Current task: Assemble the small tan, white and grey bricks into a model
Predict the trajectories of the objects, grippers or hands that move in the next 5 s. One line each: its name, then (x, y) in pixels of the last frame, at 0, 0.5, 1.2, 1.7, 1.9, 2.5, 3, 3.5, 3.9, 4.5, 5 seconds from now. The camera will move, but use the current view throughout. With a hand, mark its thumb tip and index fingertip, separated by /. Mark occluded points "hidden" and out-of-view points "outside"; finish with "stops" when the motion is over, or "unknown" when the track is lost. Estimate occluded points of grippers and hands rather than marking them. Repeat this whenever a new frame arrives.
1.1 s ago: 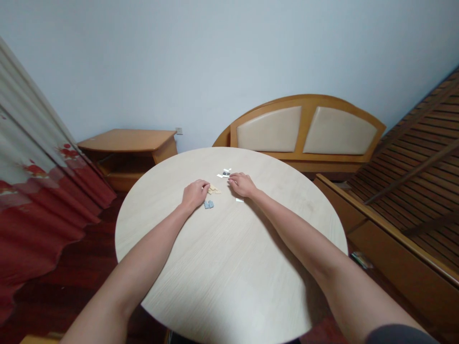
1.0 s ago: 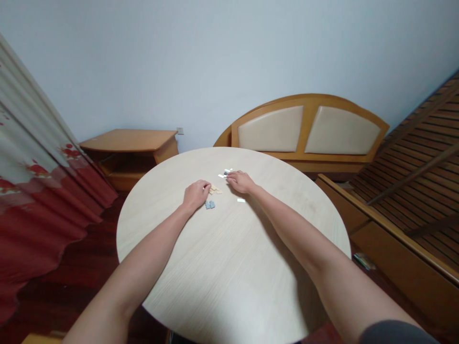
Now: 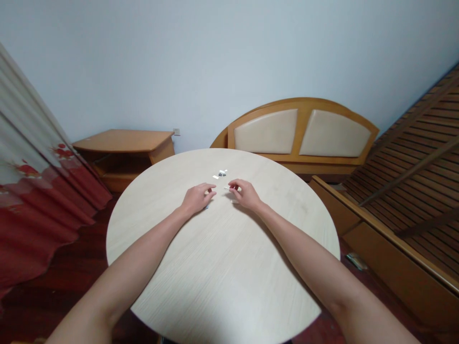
white flat brick: (228, 187) (220, 194) (220, 193) (220, 193) (219, 194) (220, 193) (220, 191) (220, 191) (219, 192) (221, 191) (225, 190)
right hand: (230, 189)/(228, 187) (219, 195)/(220, 197) (221, 193)/(222, 198) (221, 194)/(220, 193) (223, 195)/(220, 195) (223, 194)/(222, 194) (223, 193)/(223, 193) (223, 193)/(222, 193) (222, 194)/(222, 195) (223, 192)/(223, 196) (229, 192)/(228, 193)

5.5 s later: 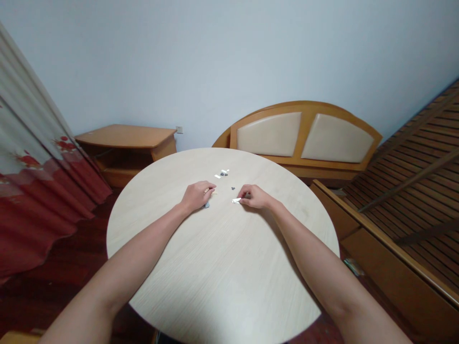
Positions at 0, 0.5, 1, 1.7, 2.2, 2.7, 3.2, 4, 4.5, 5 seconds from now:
white flat brick: (217, 176) (217, 176) (228, 179) (234, 186) (223, 194) stops
left hand: (212, 190)/(215, 189) (207, 185)/(210, 185) (204, 185)/(208, 184) (215, 192)/(217, 188) (221, 195)/(220, 197) (220, 194)/(221, 195) (220, 195)/(219, 194) (220, 196)/(219, 195) (220, 194)/(219, 193) (221, 195)/(221, 191)
right hand: (240, 201)/(239, 202) (232, 183)/(225, 182) (233, 182)/(230, 184) (238, 188)/(233, 185) (224, 194)/(221, 197) (224, 192)/(222, 195) (223, 193)/(222, 195) (223, 193)/(221, 194) (223, 193)/(222, 195) (226, 190)/(225, 198)

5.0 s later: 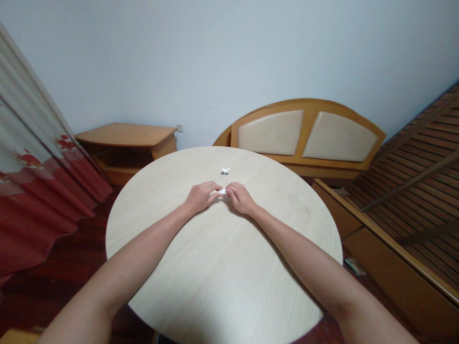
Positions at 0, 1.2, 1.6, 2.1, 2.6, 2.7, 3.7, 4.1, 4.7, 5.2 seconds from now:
white flat brick: (223, 191) (237, 200) (237, 199) (237, 199) (237, 199) (237, 199) (237, 199) hidden hidden hidden
small dark grey brick: (227, 174) (227, 174) (227, 174) (226, 173) (248, 184) (246, 185) (236, 186) (220, 190) stops
left hand: (222, 194)/(222, 191) (216, 189)/(217, 189) (214, 187)/(216, 189) (211, 184)/(214, 189) (213, 187)/(214, 192) (213, 187)/(213, 192) (217, 191)/(217, 194) (219, 192)/(218, 193) stops
right hand: (226, 189)/(225, 197) (237, 203)/(236, 200) (237, 193)/(236, 193) (229, 176)/(224, 177) (250, 185)/(247, 185) (250, 185)/(246, 184) (237, 183)/(236, 187) (220, 190)/(218, 192) stops

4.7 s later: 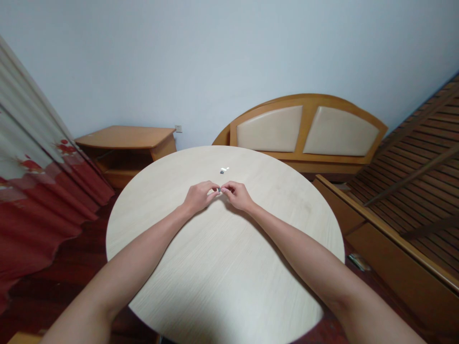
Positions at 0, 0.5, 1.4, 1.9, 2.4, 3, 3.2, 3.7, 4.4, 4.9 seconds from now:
small dark grey brick: (219, 189) (220, 190) (239, 183) (236, 186) (236, 187) (236, 187) (236, 187) (236, 187) hidden hidden
small narrow white brick: (227, 168) (227, 168) (227, 168) (227, 168) (227, 168) (244, 178) (248, 183) (250, 180) (223, 191) (224, 191)
left hand: (219, 192)/(219, 190) (219, 192)/(219, 191) (213, 188)/(216, 186) (212, 188)/(215, 186) (208, 184)/(211, 183) (205, 184)/(209, 183) (208, 186)/(212, 185) (211, 188)/(214, 187) (224, 195)/(224, 195) (222, 194)/(222, 195)
right hand: (221, 189)/(220, 192) (222, 189)/(220, 193) (242, 182)/(240, 184) (237, 185)/(237, 186) unknown

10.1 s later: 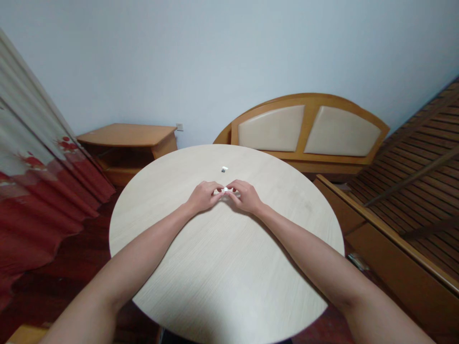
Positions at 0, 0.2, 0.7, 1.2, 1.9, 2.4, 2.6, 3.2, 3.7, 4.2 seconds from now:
small narrow white brick: (225, 190) (225, 190) (226, 192) (238, 183) (244, 197) stops
small white brick: (224, 168) (224, 168) (224, 168) (224, 168) (224, 168) (224, 168) (224, 168) (242, 174) (256, 181) (249, 178)
left hand: (224, 194)/(224, 192) (225, 194)/(224, 191) (225, 194)/(225, 194) (221, 191)/(223, 189) (219, 191)/(221, 190) (216, 188)/(219, 188) (215, 188)/(217, 187) (213, 187)/(215, 188) (213, 189)/(215, 189) (215, 190)/(217, 192)
right hand: (226, 193)/(226, 191) (226, 193)/(225, 192) (226, 192)/(224, 195) (239, 185)/(238, 187) (245, 198)/(244, 199) (240, 179)/(238, 182) (229, 176)/(227, 175) (249, 180)/(246, 181) (256, 181)/(257, 183) (250, 180)/(247, 175)

